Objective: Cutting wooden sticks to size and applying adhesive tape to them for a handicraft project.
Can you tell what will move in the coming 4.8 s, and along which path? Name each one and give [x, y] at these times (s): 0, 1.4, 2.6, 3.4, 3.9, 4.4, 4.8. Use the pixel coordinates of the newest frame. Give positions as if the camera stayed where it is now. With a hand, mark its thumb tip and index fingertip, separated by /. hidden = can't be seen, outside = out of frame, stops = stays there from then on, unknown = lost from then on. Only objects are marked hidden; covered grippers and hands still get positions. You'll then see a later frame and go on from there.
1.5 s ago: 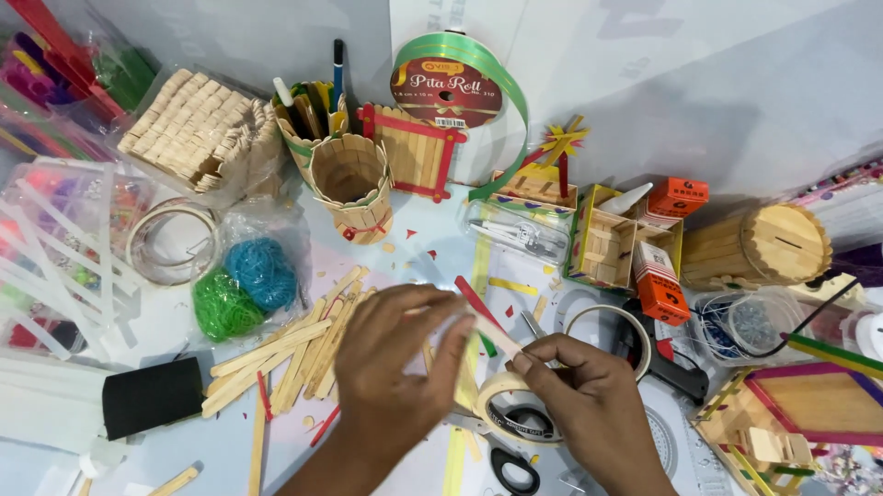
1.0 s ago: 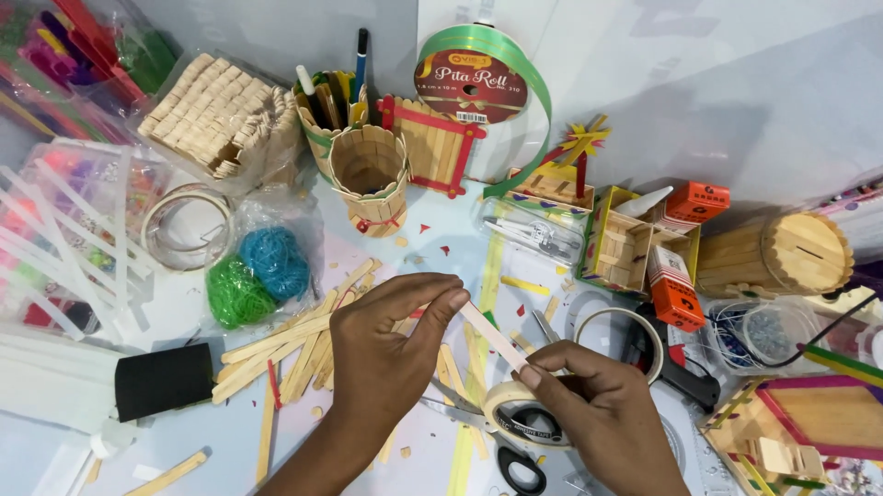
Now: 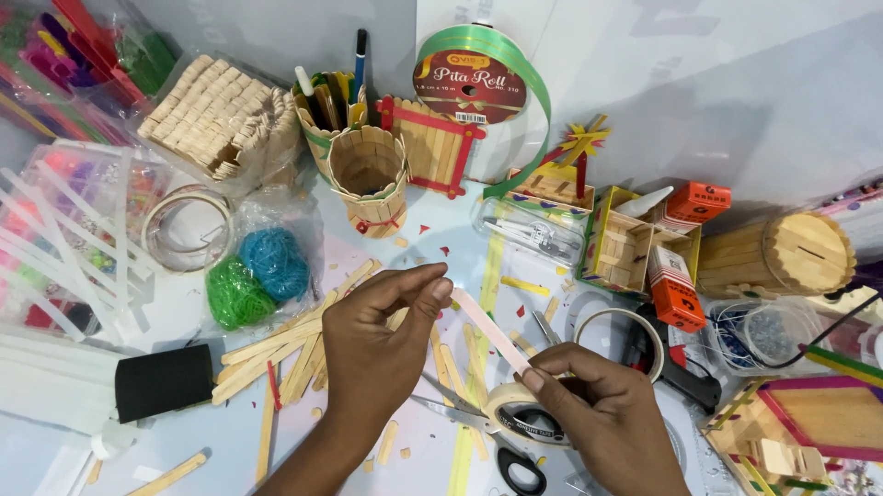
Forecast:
red wooden craft stick: [491, 331] [490, 336] [493, 337] [489, 344] [470, 334] [478, 345] [499, 385]
roll of cream adhesive tape: [530, 415] [528, 418] [528, 418] [523, 421] [524, 410] [554, 373] [567, 306]
left hand: [446, 287]/[445, 271] [456, 297]/[442, 266] [452, 294]/[466, 289] [462, 291]/[463, 310] [513, 350]/[506, 361] [504, 364]/[510, 353] [515, 396]/[511, 395]
right hand: [528, 376]/[527, 389] [525, 380]/[524, 390] [528, 382]/[523, 391] [525, 385]/[520, 393] [529, 384]/[517, 378] [544, 381]/[534, 345] [558, 370]/[568, 340]

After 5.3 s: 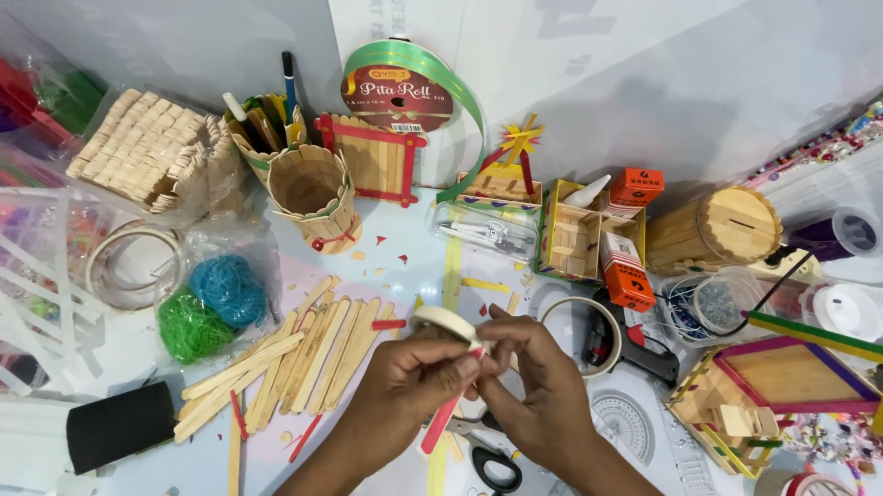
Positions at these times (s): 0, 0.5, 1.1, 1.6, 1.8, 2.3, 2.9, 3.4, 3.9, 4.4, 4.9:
red wooden craft stick: [450, 404] [393, 367] [383, 372] [383, 381] [392, 383] [396, 387] [419, 389] [448, 398] [395, 305] [426, 327] [435, 332]
roll of cream adhesive tape: [447, 331] [437, 308] [427, 318] [427, 315] [434, 312] [437, 314] [443, 327] [483, 356] [491, 394] [478, 413] [478, 413]
black-handled scissors: [472, 431] [472, 426] [486, 446] [527, 415] [514, 403] [492, 390] [528, 371] [547, 390] [483, 437] [487, 393] [486, 382]
left hand: [477, 366]/[493, 362] [420, 326]/[438, 332] [419, 334]/[421, 357] [429, 344]/[425, 364] [430, 356]/[430, 375] [441, 359]/[447, 372] [445, 374]/[455, 386] [467, 368]/[490, 375] [383, 283]/[400, 273] [419, 318]/[416, 313] [431, 326]/[425, 321]
right hand: [476, 367]/[480, 334] [502, 472]/[480, 419] [485, 483]/[493, 439] [545, 452]/[532, 429] [527, 452]/[510, 421] [511, 427]/[486, 381] [566, 422]/[513, 385] [497, 412]/[530, 392] [476, 466]/[489, 437] [461, 433]/[473, 387] [466, 421]/[484, 381]

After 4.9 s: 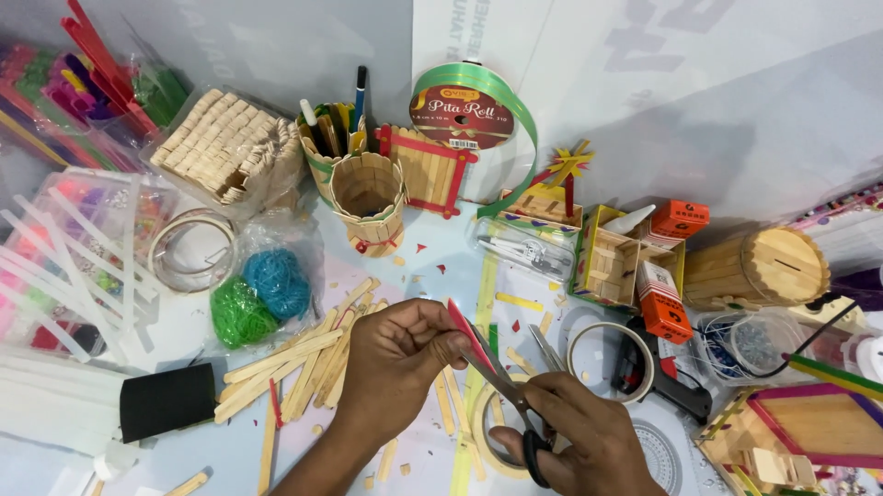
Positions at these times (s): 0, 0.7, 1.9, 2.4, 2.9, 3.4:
red wooden craft stick: [475, 343] [476, 345] [500, 373] [507, 384] [511, 379] [518, 394]
left hand: [472, 337]/[466, 332] [476, 341]/[472, 341] [495, 362]/[489, 360] [503, 372]/[496, 373] [496, 361]/[493, 361] [506, 374]/[503, 373]

